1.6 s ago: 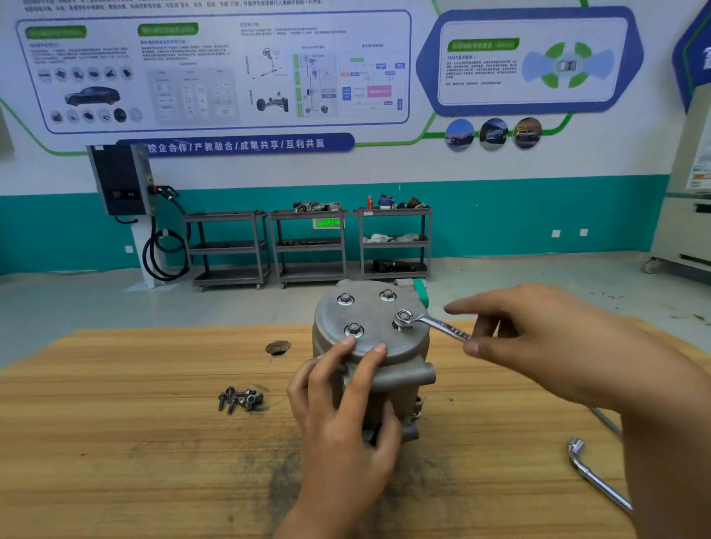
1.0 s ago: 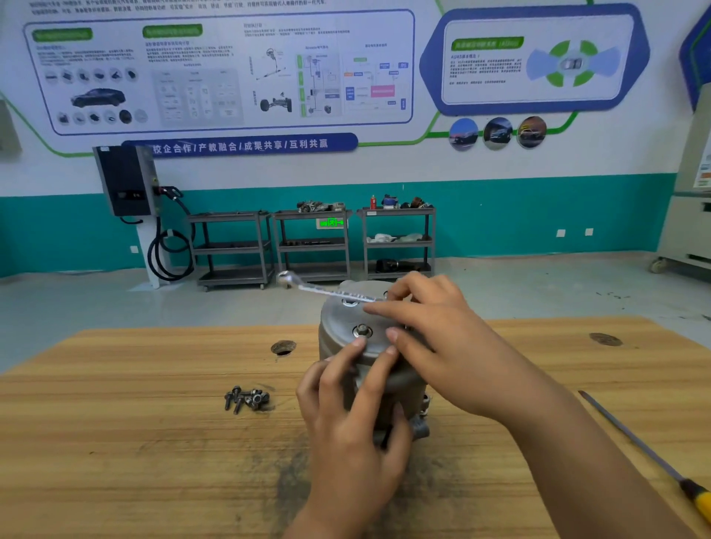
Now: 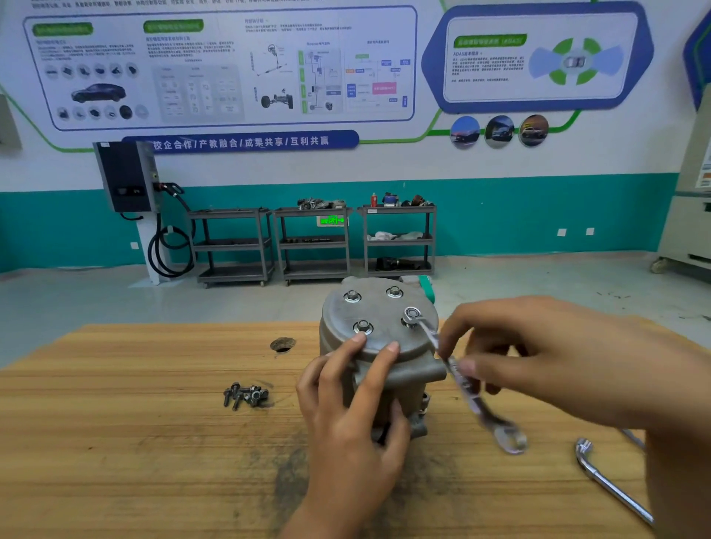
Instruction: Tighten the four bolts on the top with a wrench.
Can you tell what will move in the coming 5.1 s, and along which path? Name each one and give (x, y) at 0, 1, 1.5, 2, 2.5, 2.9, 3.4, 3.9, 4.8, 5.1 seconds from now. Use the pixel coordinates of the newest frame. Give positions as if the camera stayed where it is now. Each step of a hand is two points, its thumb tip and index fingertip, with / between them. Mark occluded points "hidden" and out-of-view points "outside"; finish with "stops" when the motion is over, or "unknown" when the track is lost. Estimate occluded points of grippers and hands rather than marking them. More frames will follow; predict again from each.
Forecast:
silver ring wrench: (461, 380) (444, 287) (415, 376) (345, 308) (428, 306) (465, 377) (344, 323) (398, 270) (383, 370) (345, 305)
right hand: (442, 353)/(431, 354) (414, 286)/(409, 287) (416, 341)/(416, 356) (382, 304)/(378, 283) (426, 285)/(424, 281) (433, 330)/(403, 306) (393, 312)/(388, 298) (402, 301)/(390, 276) (406, 320)/(388, 313) (387, 306)/(378, 277)

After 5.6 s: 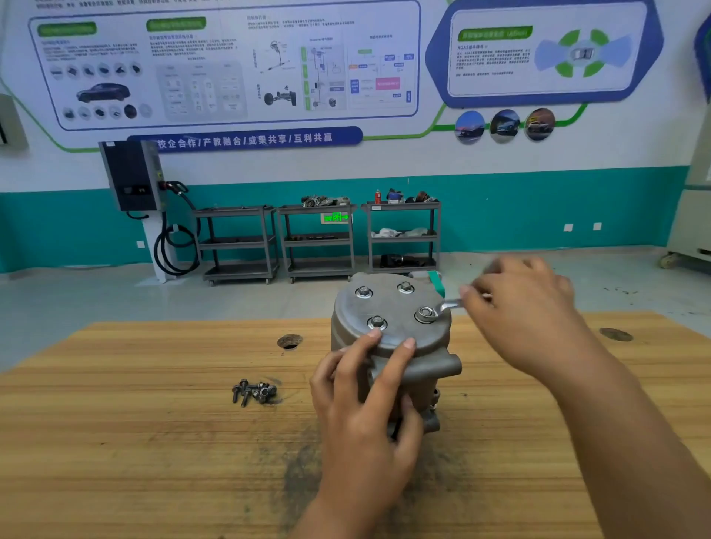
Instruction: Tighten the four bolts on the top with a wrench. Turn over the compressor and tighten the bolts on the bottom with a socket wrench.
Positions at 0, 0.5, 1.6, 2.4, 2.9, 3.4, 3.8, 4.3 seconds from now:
gray metal compressor: (392, 351) (387, 348) (391, 352) (396, 358) (403, 356) (389, 357) (398, 358) (408, 357)
silver ring wrench: (462, 302) (408, 373) (447, 284) (471, 290) (483, 294) (468, 296) (567, 242) (563, 470)
left hand: (408, 393)/(410, 337) (428, 383)/(407, 331) (416, 390)/(396, 335) (408, 371)/(325, 281) (416, 371)/(374, 280) (394, 381)/(358, 288) (407, 377)/(365, 287) (418, 370)/(375, 286)
right hand: (456, 279)/(461, 298) (402, 367)/(375, 341) (435, 292)/(432, 265) (441, 304)/(458, 290) (441, 300)/(464, 300) (435, 311)/(442, 311) (558, 243)/(555, 263) (526, 436)/(548, 440)

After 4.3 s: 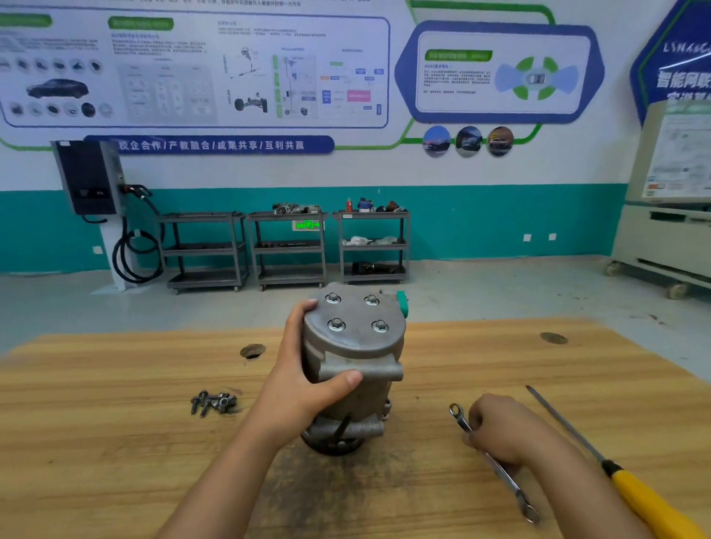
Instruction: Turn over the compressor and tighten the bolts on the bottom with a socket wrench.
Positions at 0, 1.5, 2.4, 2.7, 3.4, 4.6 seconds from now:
gray metal compressor: (352, 365) (328, 373) (345, 457) (342, 450) (307, 441) (328, 464)
silver ring wrench: (492, 461) (485, 474) stops
left hand: (362, 376)/(323, 300) (326, 429)/(300, 369) outside/(303, 416) outside/(252, 405) (293, 531)/(253, 442) outside/(256, 391)
right hand: (465, 433)/(481, 435) (324, 458)/(363, 376) outside/(390, 454) outside/(395, 428) (359, 520)/(375, 383) (361, 506)/(390, 393)

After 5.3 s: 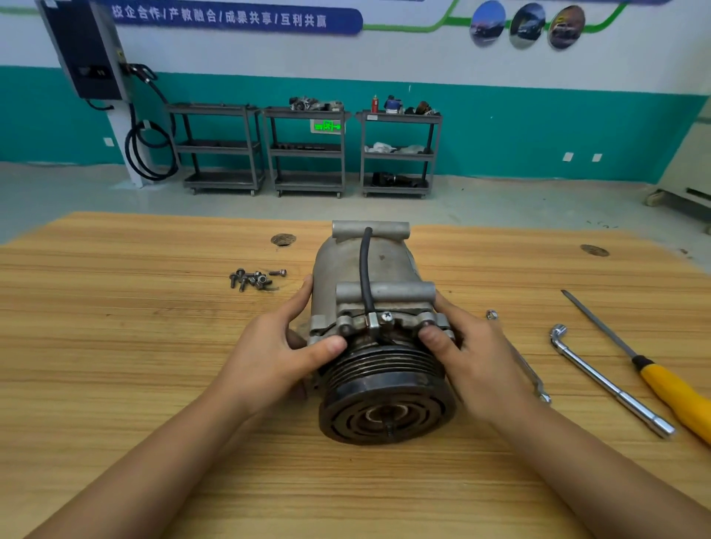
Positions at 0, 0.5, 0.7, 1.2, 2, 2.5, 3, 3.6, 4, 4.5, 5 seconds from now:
gray metal compressor: (375, 331) (388, 342) (401, 367) (433, 353) (404, 303) (403, 298) (394, 295) (393, 293) (393, 293) (393, 295) (404, 290)
left hand: (340, 343)/(312, 266) (360, 324)/(337, 270) (382, 344)/(350, 292) (390, 254)/(364, 359) (348, 231)/(345, 322) (342, 243)/(354, 225) (405, 322)/(338, 242) (428, 314)/(312, 201) (419, 306)/(344, 220) (420, 313)/(344, 215) (388, 309)/(324, 214)
right hand: (422, 328)/(414, 277) (435, 319)/(414, 302) (457, 341)/(414, 321) (492, 288)/(507, 355) (458, 239)/(428, 292) (466, 270)/(435, 262) (438, 310)/(442, 242) (410, 327)/(445, 220) (416, 316)/(434, 230) (417, 315)/(439, 224) (456, 278)/(457, 240)

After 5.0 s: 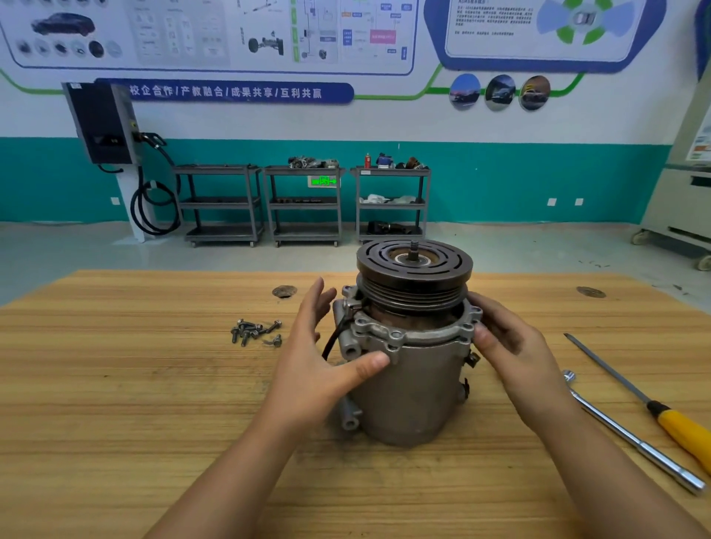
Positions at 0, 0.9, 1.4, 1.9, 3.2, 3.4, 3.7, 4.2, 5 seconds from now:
left hand: (394, 364)/(327, 269) (371, 333)/(358, 292) (390, 337)/(344, 275) (386, 344)/(342, 279) (383, 335)/(351, 277) (379, 329)/(355, 289) (377, 325)/(357, 287) (378, 331)/(352, 281) (376, 329)/(352, 284)
right hand: (459, 328)/(457, 291) (401, 368)/(456, 294) (444, 342)/(458, 295) (466, 316)/(450, 287) (421, 359)/(455, 287) (416, 360)/(454, 290) (455, 327)/(453, 286) (460, 319)/(473, 320) (459, 311)/(472, 320)

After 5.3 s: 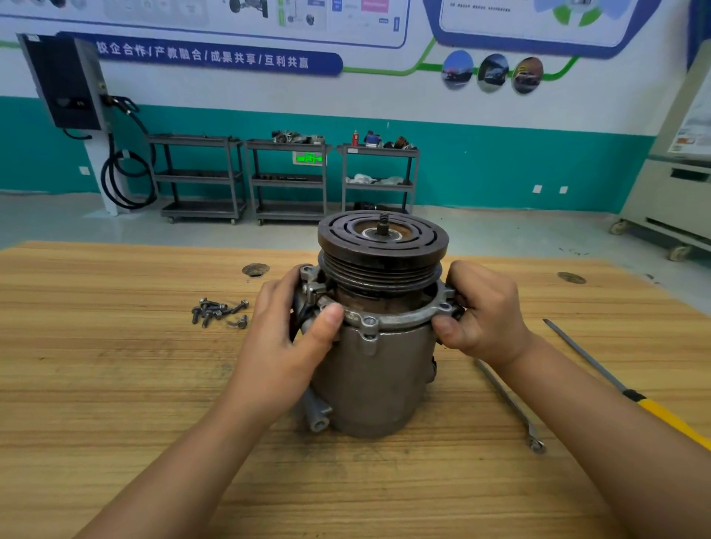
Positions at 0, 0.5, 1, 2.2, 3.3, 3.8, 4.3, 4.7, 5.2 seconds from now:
L-shaped socket wrench: (612, 431) (612, 431) (612, 431) (600, 421) (470, 320) stops
small metal bolt: hidden hidden hidden hidden hidden hidden (283, 259) (326, 292) (330, 293)
left hand: (334, 308)/(317, 257) (350, 322)/(326, 265) (346, 324)/(322, 266) (323, 312)/(301, 257) (211, 326)/(220, 304) (251, 325)/(246, 319) (281, 235)/(287, 240) (322, 272)/(329, 261) (325, 272)/(331, 260)
right hand: (433, 288)/(448, 302) (442, 289)/(444, 300) (445, 277)/(434, 298) (580, 407)/(583, 400) (473, 297)/(464, 292) (464, 296)/(457, 289) stops

